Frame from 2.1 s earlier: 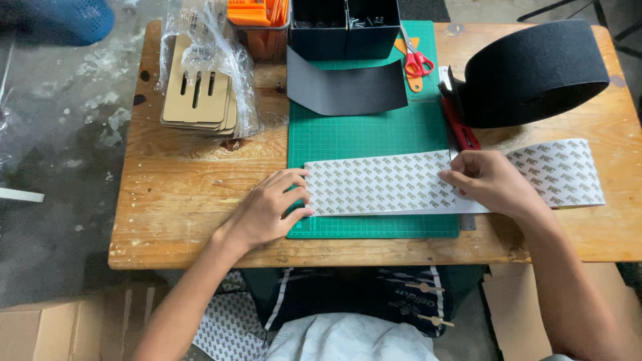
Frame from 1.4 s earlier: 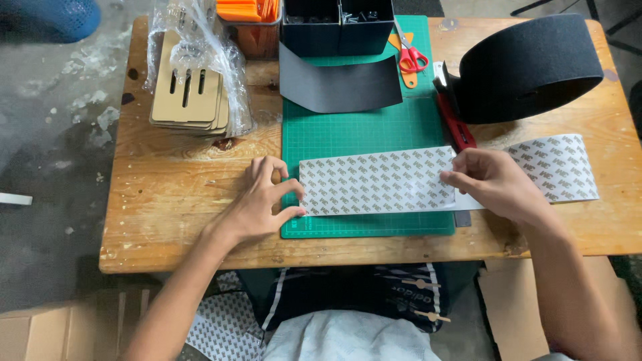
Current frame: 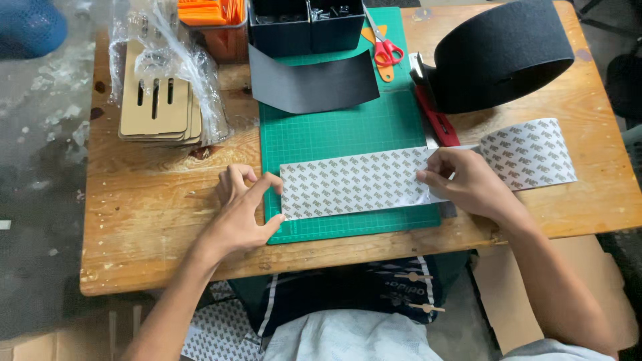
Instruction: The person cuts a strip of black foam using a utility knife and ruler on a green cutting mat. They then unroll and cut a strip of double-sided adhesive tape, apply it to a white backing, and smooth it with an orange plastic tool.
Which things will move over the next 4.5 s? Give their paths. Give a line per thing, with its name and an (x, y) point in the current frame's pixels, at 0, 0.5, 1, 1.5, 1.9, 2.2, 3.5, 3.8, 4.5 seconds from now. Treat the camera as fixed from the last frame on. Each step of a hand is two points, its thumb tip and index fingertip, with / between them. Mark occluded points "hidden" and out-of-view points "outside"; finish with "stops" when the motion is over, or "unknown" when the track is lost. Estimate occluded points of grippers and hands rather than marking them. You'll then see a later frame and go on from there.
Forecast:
left hand: (278, 223)/(274, 193) (275, 223)/(271, 193) (277, 223)/(272, 194) (279, 222)/(288, 209) (280, 220)/(294, 206) stops

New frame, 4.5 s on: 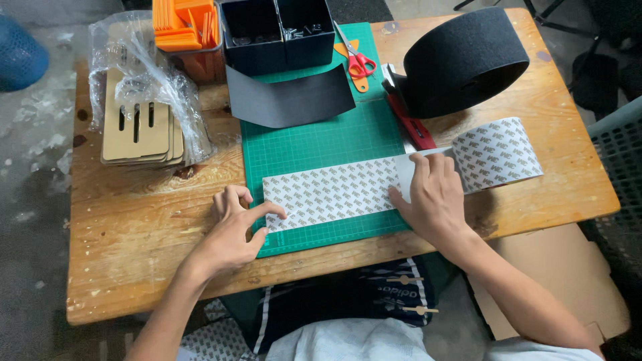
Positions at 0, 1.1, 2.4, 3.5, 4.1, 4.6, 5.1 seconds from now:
orange plastic scraper: (355, 65) (348, 62) (368, 118) (308, 211) (353, 192) (358, 181) (326, 190)
left hand: (266, 234)/(280, 220) (251, 244)/(278, 228) (300, 246)/(308, 239) (355, 284)/(325, 242) (354, 271)/(318, 224) (349, 273)/(319, 222) (343, 268)/(319, 225)
right hand: (394, 191)/(395, 177) (366, 104)/(365, 106) (376, 143)/(376, 137) (314, 225)/(299, 214) (377, 196)/(365, 189) (340, 201)/(323, 198) (348, 183)/(340, 178)

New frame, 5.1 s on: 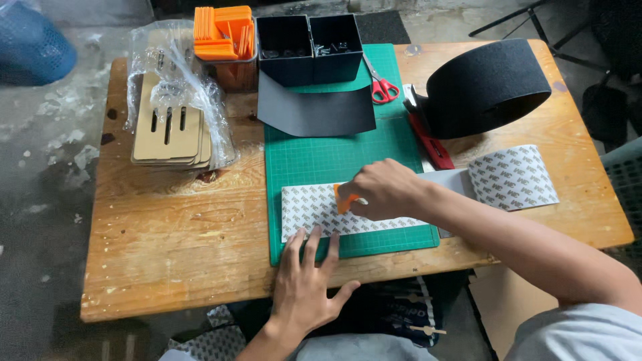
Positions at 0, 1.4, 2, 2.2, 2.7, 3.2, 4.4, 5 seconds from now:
orange plastic scraper: (345, 201) (431, 207) (416, 225) (360, 227) (299, 232) (282, 209) (290, 197) (296, 201)
left hand: (357, 280)/(336, 235) (357, 283)/(337, 237) (359, 284)/(337, 238) (355, 287)/(333, 245) (357, 291)/(343, 262) (360, 287)/(340, 256) (359, 287)/(336, 248) (328, 250)/(306, 223)
right hand: (366, 195)/(358, 190) (428, 219)/(422, 217) (405, 229)/(396, 221) (347, 236)/(338, 227) (306, 244)/(301, 241) (288, 210)/(277, 203) (300, 190)/(293, 187) (305, 206)/(309, 207)

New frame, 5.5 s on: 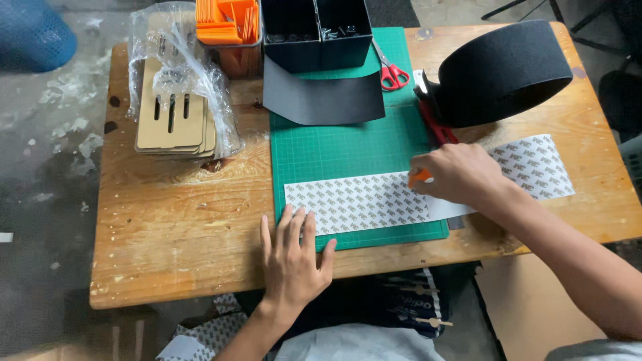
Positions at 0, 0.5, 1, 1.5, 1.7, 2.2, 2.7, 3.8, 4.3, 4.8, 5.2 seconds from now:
cut strip of patterned adhesive tape: (356, 204) (356, 204) (356, 204) (358, 201) (361, 202) (367, 196) stops
roll of white patterned double-sided tape: (531, 167) (531, 167) (531, 167) (528, 168) (530, 171) (535, 184) (542, 182) stops
orange plastic scraper: (418, 178) (313, 222) (398, 215) (557, 112) (540, 132) (536, 145) (347, 197) (307, 177) (305, 193) (293, 212) (330, 191)
left hand: (333, 238)/(312, 211) (296, 235)/(302, 201) (295, 233)/(304, 205) (296, 231)/(304, 203) (297, 227)/(306, 199) (302, 216)/(317, 188) (299, 220)/(301, 189) (346, 263)/(330, 221) (388, 264)/(361, 216) (389, 263)/(361, 237) (332, 231)/(321, 202)
right hand: (428, 179)/(431, 176) (309, 239)/(321, 229) (418, 223)/(417, 214) (484, 147)/(558, 136) (491, 165)/(564, 142) (494, 180)/(562, 151) (352, 215)/(342, 201) (315, 176)/(296, 181) (312, 210)/(305, 212) (292, 224)/(290, 223) (323, 206)/(317, 199)

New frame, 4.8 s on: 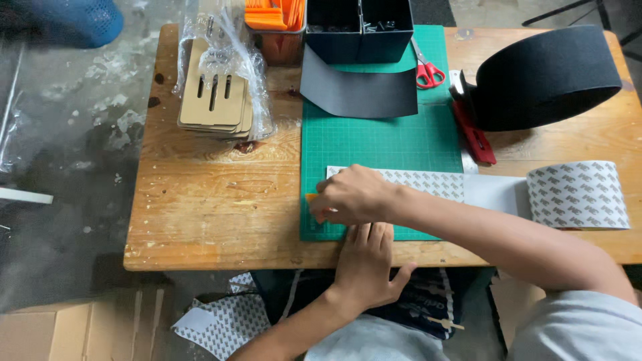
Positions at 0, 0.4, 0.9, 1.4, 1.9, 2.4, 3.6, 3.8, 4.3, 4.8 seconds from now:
orange plastic scraper: (315, 204) (354, 185) (371, 195) (472, 215) (358, 213) (471, 231) (468, 189) (453, 179) (472, 221) (438, 171)
left hand: (406, 261)/(380, 233) (353, 224)/(344, 195) (365, 231)/(344, 193) (358, 231)/(344, 197) (332, 220)/(337, 196) (332, 221)/(337, 202) (357, 213)/(351, 191) (357, 214)/(351, 191) (357, 214)/(351, 191) (352, 216)/(350, 195)
right hand: (313, 215)/(311, 214) (345, 200)/(339, 193) (394, 208)/(389, 209) (481, 216)/(488, 220) (381, 228)/(370, 227) (484, 227)/(481, 228) (484, 190)/(487, 191) (409, 208)/(408, 205) (474, 230)/(474, 223) (401, 171)/(406, 154)

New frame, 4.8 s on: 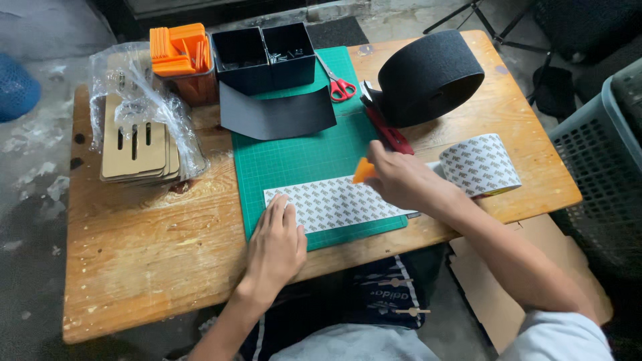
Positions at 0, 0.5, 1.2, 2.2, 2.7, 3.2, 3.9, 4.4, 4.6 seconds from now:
orange plastic scraper: (365, 171) (307, 168) stops
red utility knife: (390, 132) (390, 132) (390, 132) (411, 218) (414, 242) (427, 250) (500, 329) (429, 263) (408, 258)
steel ruler: (388, 149) (388, 149) (388, 149) (388, 149) (392, 154) (407, 208) (438, 286) (399, 216) (386, 212)
left hand: (301, 230)/(295, 211) (305, 231)/(294, 212) (301, 226)/(301, 208) (368, 202)/(375, 193) (373, 201)/(377, 193) (364, 203)/(379, 188) (364, 208)/(376, 191) (363, 204)/(380, 180) (363, 208)/(379, 182)
right hand: (338, 179)/(339, 162) (466, 171)/(541, 137) (429, 159)/(446, 142) (418, 244)/(414, 212) (423, 254)/(417, 220) (419, 260)/(428, 249) outside/(510, 345) (405, 274)/(401, 246) (402, 271)/(397, 243)

